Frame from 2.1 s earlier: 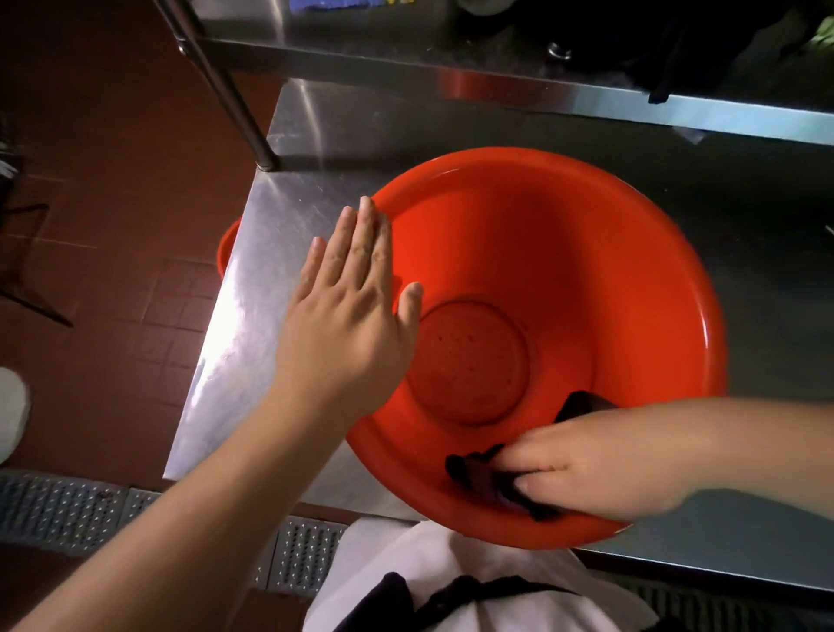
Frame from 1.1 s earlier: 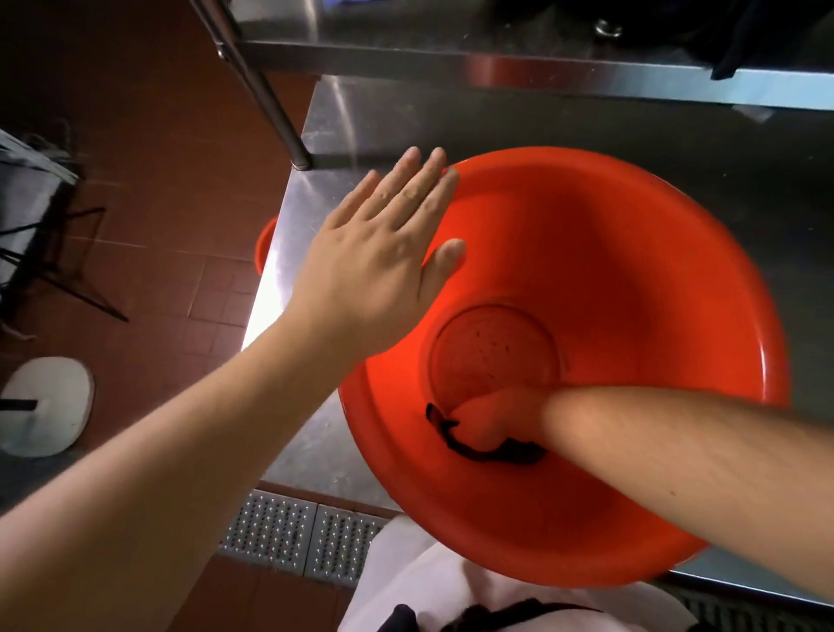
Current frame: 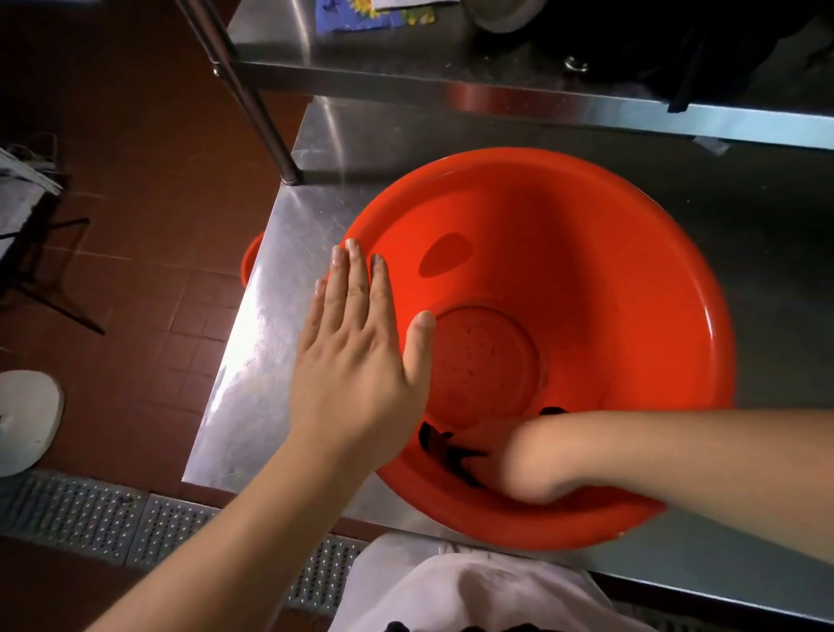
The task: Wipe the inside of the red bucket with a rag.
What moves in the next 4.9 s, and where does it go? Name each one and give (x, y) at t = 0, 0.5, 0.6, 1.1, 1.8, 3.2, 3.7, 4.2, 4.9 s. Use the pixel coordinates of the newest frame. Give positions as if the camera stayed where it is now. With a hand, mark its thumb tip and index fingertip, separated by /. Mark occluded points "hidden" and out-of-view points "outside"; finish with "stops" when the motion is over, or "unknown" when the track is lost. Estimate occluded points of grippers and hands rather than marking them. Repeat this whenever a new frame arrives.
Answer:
large red plastic bucket: (528, 348) (540, 351) (535, 352) (538, 362) (535, 358) (523, 358) (512, 361) (536, 364) (516, 362)
dark gray and purple rag: (463, 456) (490, 454) (460, 457) (486, 470) (484, 479) hidden (411, 474) (468, 451) (495, 482)
left hand: (423, 308)/(371, 250) (423, 306)/(363, 246) (425, 306)/(371, 245) (427, 299)/(383, 235) (422, 298)/(378, 236) (435, 347)/(370, 285) (395, 290)/(349, 232) (395, 295)/(352, 237) (394, 298)/(354, 236)
right hand: (467, 466)/(431, 448) (460, 448)/(460, 451) (453, 458)/(444, 462) (492, 481)/(444, 464) (488, 492)/(452, 478) unknown

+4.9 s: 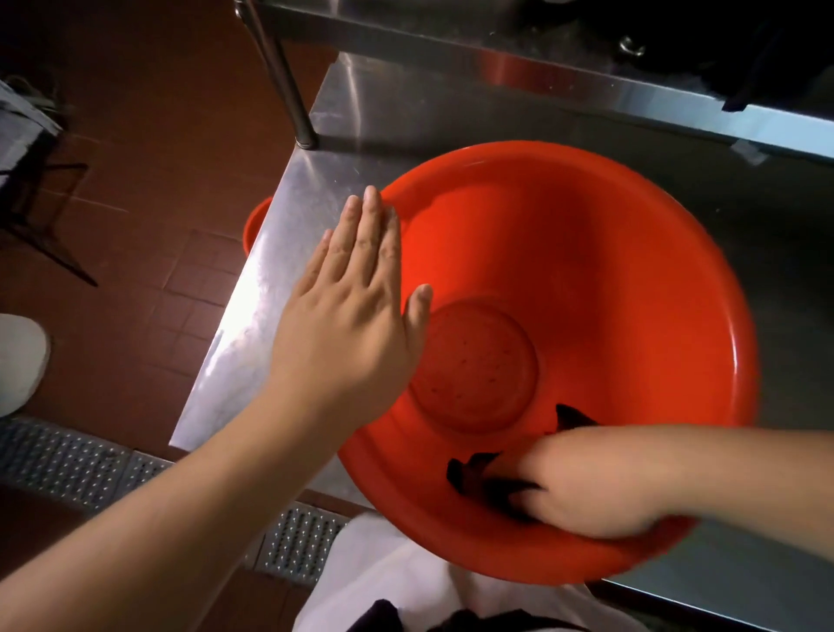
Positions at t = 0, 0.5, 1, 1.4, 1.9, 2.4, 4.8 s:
large red plastic bucket: (541, 361) (552, 367) (554, 363) (548, 371) (543, 377) (550, 377) (565, 366)
dark gray and purple rag: (502, 482) (473, 454) (473, 447) (445, 465) (454, 483) (474, 463) (457, 451)
left hand: (417, 279)/(380, 207) (428, 272)/(397, 194) (440, 308)/(397, 238) (426, 285)/(384, 220) (419, 290)/(384, 223) (421, 291)/(384, 224) (443, 315)/(400, 227)
right hand: (504, 497)/(450, 476) (451, 442)/(465, 450) (434, 426)/(440, 426) (412, 428)/(401, 445) (460, 495)/(434, 479) (451, 444)/(457, 451) (412, 402)/(408, 412)

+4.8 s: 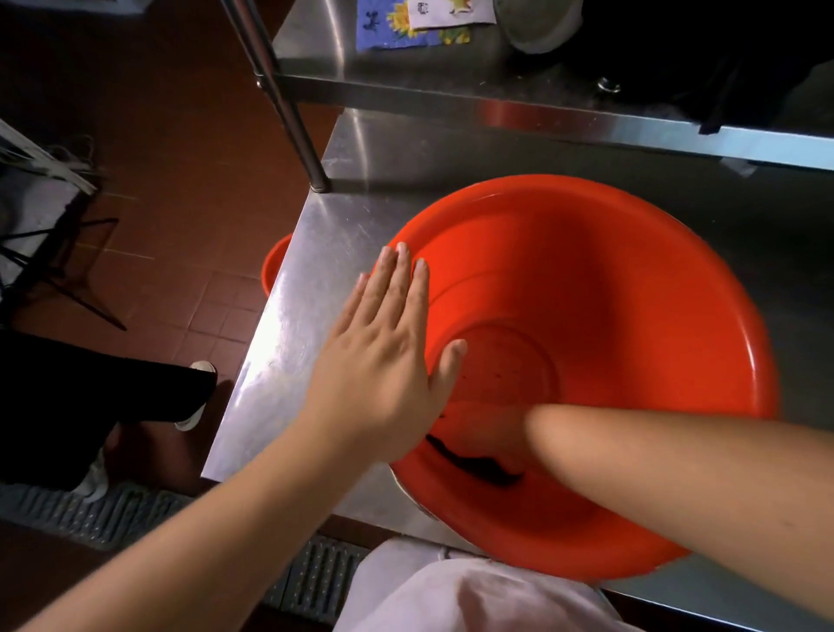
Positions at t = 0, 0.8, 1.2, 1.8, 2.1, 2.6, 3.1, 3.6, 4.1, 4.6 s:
large red plastic bucket: (571, 375) (567, 375) (567, 373) (562, 374) (570, 376) (562, 377) (564, 380) (553, 384) (556, 385) (561, 377)
dark gray and purple rag: (476, 465) (481, 465) (478, 475) (507, 480) (496, 465) (548, 501) (550, 469) (505, 465) (489, 466) (497, 468)
left hand: (453, 333)/(410, 258) (445, 305)/(417, 243) (445, 302)/(417, 240) (443, 304)/(416, 243) (443, 305)/(416, 243) (441, 306)/(416, 245) (442, 308)/(420, 246) (458, 270)/(463, 207) (442, 306)/(411, 229) (443, 339)/(390, 274)
right hand: (430, 419)/(427, 430) (472, 455)/(471, 453) (458, 447)/(446, 469) (530, 485)/(508, 478) (498, 454)/(498, 448) (558, 526)/(522, 520) (542, 464)/(534, 455) (498, 461)/(510, 455) (467, 453)/(491, 455) (465, 450)/(465, 450)

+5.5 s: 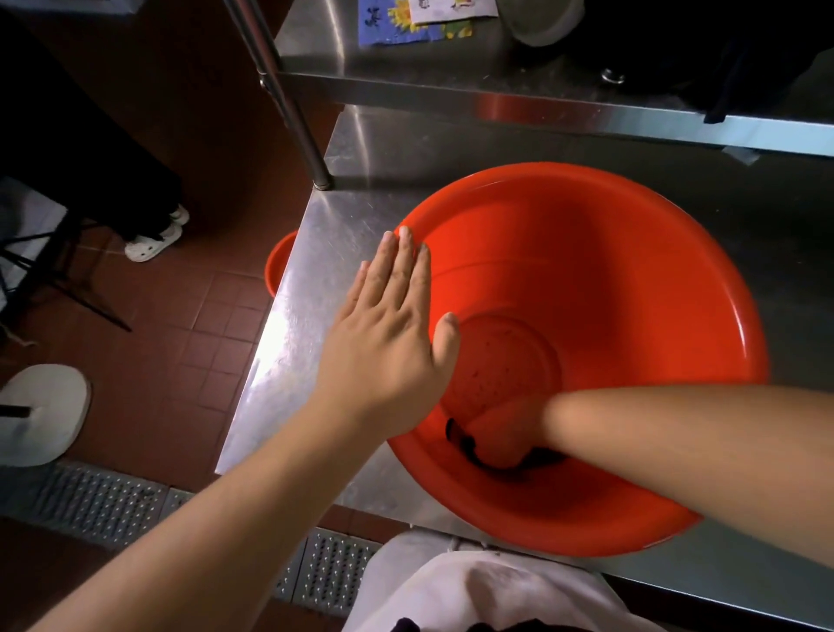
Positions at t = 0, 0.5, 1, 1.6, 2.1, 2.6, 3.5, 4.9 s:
large red plastic bucket: (571, 358) (565, 359) (562, 363) (570, 368) (566, 367) (567, 366) (566, 365) (557, 374)
dark gray and purple rag: (502, 461) (471, 453) (536, 473) (507, 453) (495, 447) (500, 454) (485, 450) (497, 455)
left hand: (447, 307)/(417, 238) (445, 308)/(414, 244) (443, 310)/(414, 246) (450, 288)/(435, 219) (456, 264)/(442, 198) (459, 324)/(410, 259) (449, 296)/(420, 232) (449, 279)/(439, 210)
right hand: (487, 443)/(491, 445) (469, 451)/(463, 455) (569, 480)/(544, 476) (491, 439)/(499, 432) (464, 424)/(480, 428) (461, 431)/(465, 438) (481, 439)/(476, 432) (497, 443)/(499, 436)

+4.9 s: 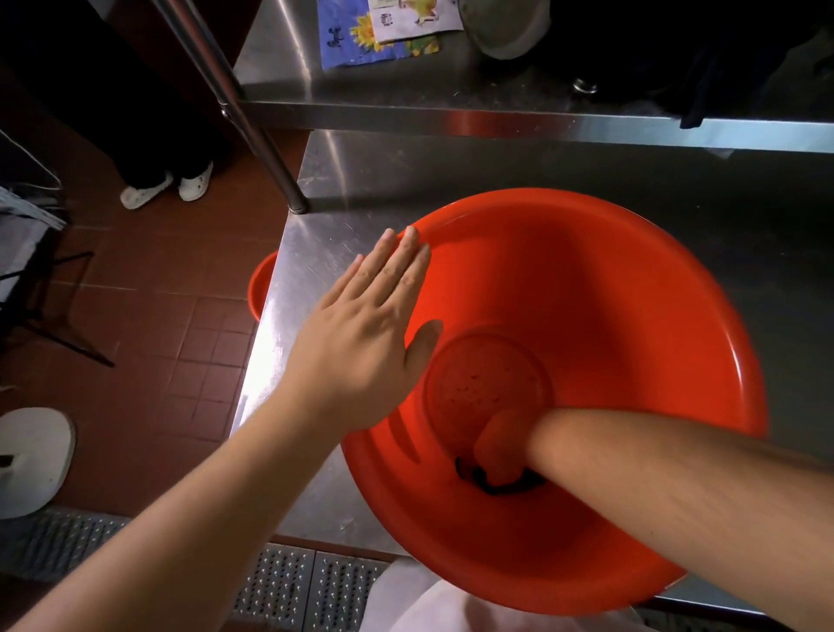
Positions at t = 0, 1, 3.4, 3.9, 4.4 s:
dark gray and purple rag: (499, 482) (501, 500) hidden hidden (469, 346)
left hand: (433, 316)/(417, 244) (452, 364)/(393, 294) unknown
right hand: (498, 470)/(499, 460) (466, 473)/(475, 483) unknown

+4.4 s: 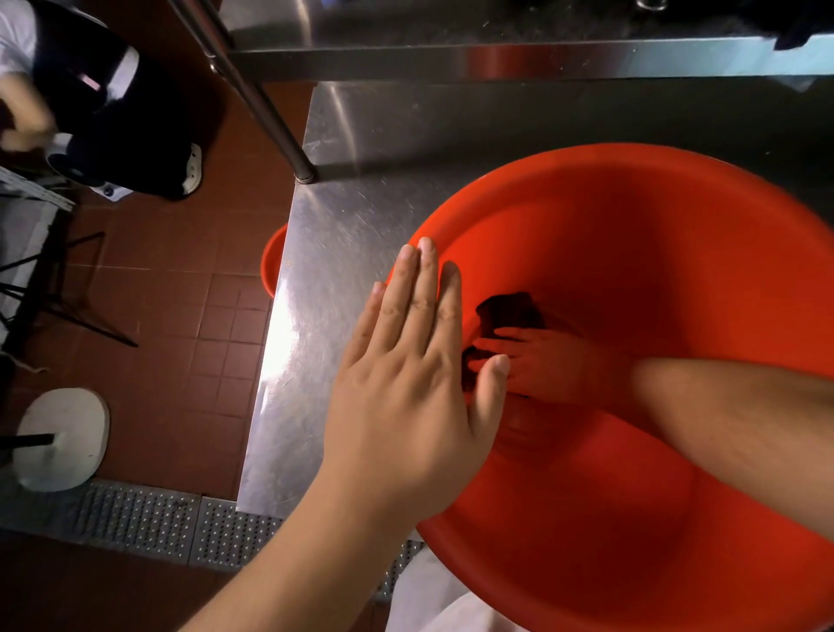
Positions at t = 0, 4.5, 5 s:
large red plastic bucket: (639, 397) (631, 428) (623, 431)
dark gray and purple rag: (502, 326) (531, 403) (799, 267)
left hand: (489, 342)/(435, 265) (495, 349)/(446, 265) (508, 358)/(452, 257)
right hand: (507, 383)/(480, 376) (526, 359)/(518, 348) outside

